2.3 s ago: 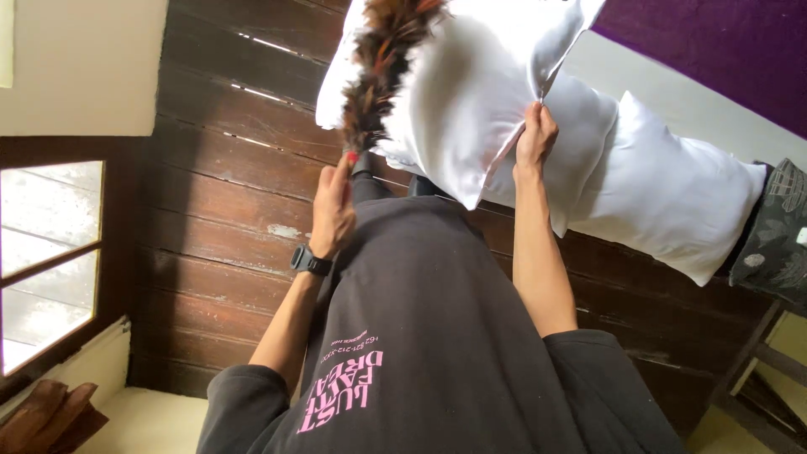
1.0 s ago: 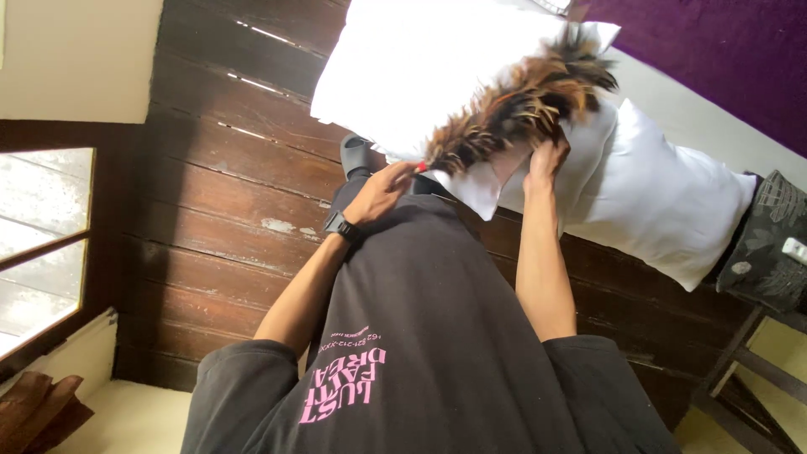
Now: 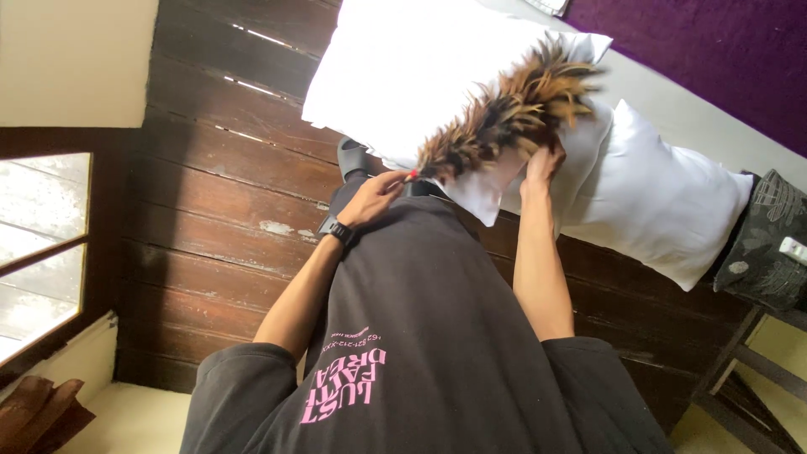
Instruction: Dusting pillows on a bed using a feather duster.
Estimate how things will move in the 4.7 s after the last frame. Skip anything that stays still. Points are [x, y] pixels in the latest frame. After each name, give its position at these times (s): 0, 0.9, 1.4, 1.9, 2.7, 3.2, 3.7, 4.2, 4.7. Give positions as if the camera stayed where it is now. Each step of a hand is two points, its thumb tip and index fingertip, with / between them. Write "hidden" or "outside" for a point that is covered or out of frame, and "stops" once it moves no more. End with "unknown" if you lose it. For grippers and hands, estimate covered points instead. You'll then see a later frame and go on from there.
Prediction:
brown feather duster: [502, 116] [509, 80] [403, 75] [306, 38] [455, 36] [520, 65] [484, 55] [510, 135] [397, 96]
white satin pillow: [448, 88] [449, 88] [449, 96] [444, 93] [449, 92] [447, 86] [441, 82] [426, 83] [433, 83]
left hand: [403, 186]/[413, 174] [400, 175]/[410, 163] [339, 168]/[350, 159] [296, 125]/[308, 124] [396, 131]/[407, 117] [430, 142]/[441, 143] [407, 136]/[418, 136] [403, 201]/[413, 194] [354, 197]/[366, 194]
right hand: [541, 135]/[536, 128] [549, 133]/[535, 140] [554, 141]/[542, 142] [556, 146]/[545, 147] [557, 146]/[545, 151] [534, 177]/[541, 183] [521, 183]/[515, 195] [526, 178]/[524, 174] [526, 158]/[518, 175]

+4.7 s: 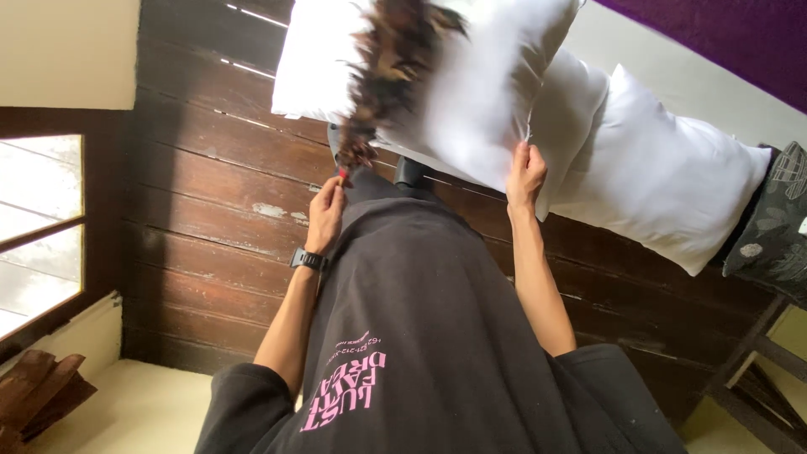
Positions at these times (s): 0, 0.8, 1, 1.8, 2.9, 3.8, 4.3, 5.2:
brown feather duster: [385, 78] [475, 107] [410, 76] [332, 65] [341, 53] [362, 58] [522, 92] [535, 98]
white satin pillow: [422, 63] [419, 61] [418, 62] [423, 60] [425, 64] [427, 67] [429, 65] [444, 66]
left hand: [341, 187]/[354, 183] [384, 192]/[395, 184] [372, 185]/[381, 173] [326, 179]/[337, 170] [322, 169]/[332, 157] [328, 164]/[341, 158] [416, 175]/[427, 170] [407, 180]/[427, 171]
right hand: [525, 144]/[515, 162] [519, 142]/[509, 145] [524, 136]/[512, 148] [528, 138]/[515, 153] [525, 148]/[513, 162] [526, 147]/[514, 160] [528, 151]/[520, 168] [531, 159]/[521, 166]

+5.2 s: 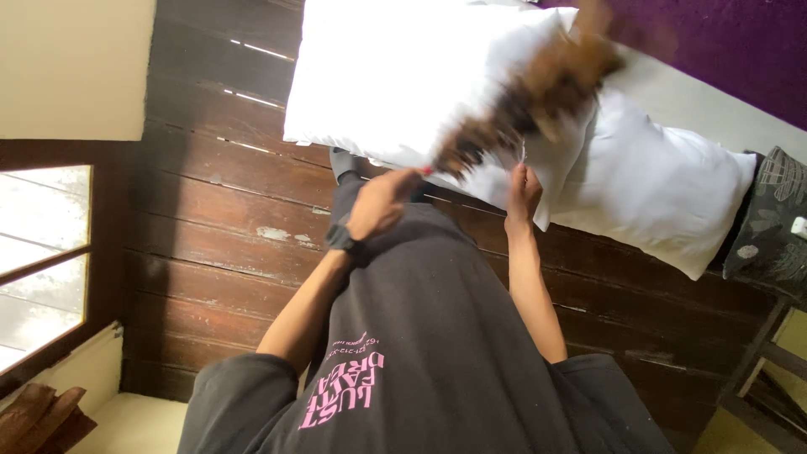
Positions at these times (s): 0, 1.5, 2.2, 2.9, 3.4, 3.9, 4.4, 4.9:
brown feather duster: [520, 107] [472, 111] [308, 69] [380, 98] [269, 85] [355, 81] [266, 89] [305, 86]
white satin pillow: [434, 81] [434, 92] [442, 98] [442, 102] stops
left hand: [400, 188]/[420, 178] [378, 182]/[388, 175] [314, 171]/[322, 161] [333, 191]/[340, 185] [295, 179]/[301, 169] [332, 175]/[338, 169] [292, 178]/[293, 168] [319, 181]/[317, 171]
right hand: [520, 168]/[511, 176] [519, 174]/[529, 172] [534, 172]/[526, 180] [538, 174]/[530, 184] [539, 176]/[531, 186] stops

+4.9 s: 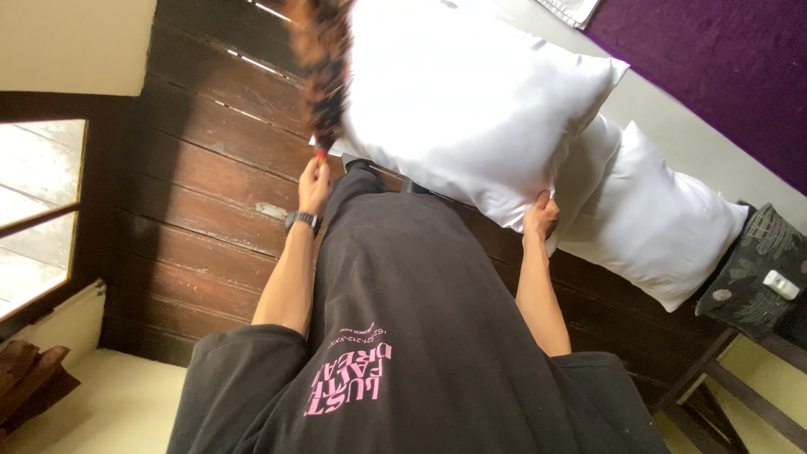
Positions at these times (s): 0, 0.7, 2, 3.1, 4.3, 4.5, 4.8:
brown feather duster: [325, 66] [343, 38] [328, 49] [312, 55] [303, 76] [445, 93] [456, 127]
white satin pillow: [464, 103] [465, 102] [467, 100] [465, 94] [461, 90] [458, 91] [451, 82]
left hand: [328, 166]/[327, 155] [329, 124]/[329, 116] [304, 138]/[311, 134] [300, 134]/[308, 134] [317, 172]/[327, 176] [369, 179]/[374, 176] [372, 195]/[374, 193]
right hand: [548, 191]/[537, 200] [549, 192]/[538, 201] [549, 189]/[538, 200] [548, 187]/[536, 197] [543, 176]/[531, 185] [541, 174]/[529, 183] [535, 169]/[525, 178]

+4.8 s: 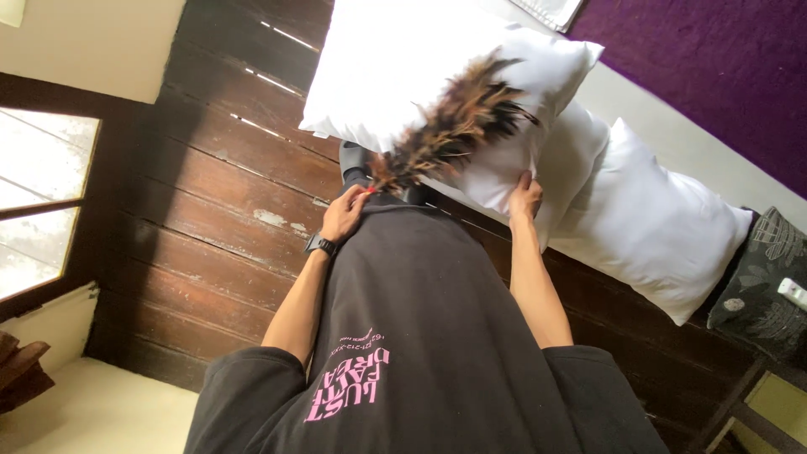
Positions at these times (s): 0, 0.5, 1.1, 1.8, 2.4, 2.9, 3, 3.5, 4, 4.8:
brown feather duster: [449, 129] [290, 119] [477, 113] [449, 83] [412, 104] [446, 77] [494, 98] [350, 95] [424, 79] [260, 93]
white satin pillow: [445, 88] [446, 87] [439, 72] [436, 67] [440, 67] [437, 69] [437, 69] [444, 74] stops
left hand: [367, 194]/[369, 193] [315, 204]/[327, 206] [391, 189]/[397, 188] [383, 176]/[393, 176] [353, 193]/[360, 195] [379, 172]/[388, 172] [398, 177]/[405, 177] [325, 184]/[334, 188] [361, 177]/[368, 176] [294, 179]/[306, 185]
right hand: [528, 172]/[518, 182] [526, 166]/[517, 174] [520, 119]/[510, 118] [524, 122]/[516, 119] [535, 125]/[526, 129] [540, 126]/[530, 132] [538, 132]/[530, 132] [548, 135]/[538, 143] [549, 143]/[546, 139] [559, 136]/[560, 134]

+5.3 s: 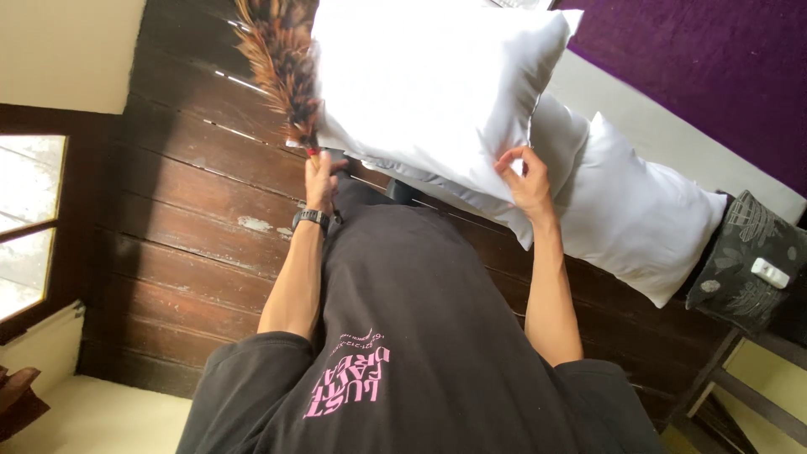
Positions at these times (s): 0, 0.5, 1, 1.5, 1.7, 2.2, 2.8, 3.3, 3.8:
brown feather duster: [288, 73] [307, 49] [318, 53] [465, 74] [488, 100] [346, 66] [399, 82] [403, 71] [300, 91]
white satin pillow: [429, 86] [434, 84] [434, 76] [427, 53] [427, 53] [433, 58] [440, 63] stops
left hand: [325, 151]/[325, 158] [360, 126]/[347, 134] [365, 131]/[355, 138] [387, 167]/[391, 170] [395, 178]/[393, 183] [328, 172]/[333, 170] [336, 181]/[339, 177] [343, 183]/[352, 163] [286, 195]/[287, 185]
right hand: [494, 161]/[500, 160] [511, 180]/[503, 174] [485, 182]/[500, 169] [527, 122]/[521, 126] [537, 129]/[527, 127] [542, 137]/[532, 127] [546, 142]/[533, 135] stops

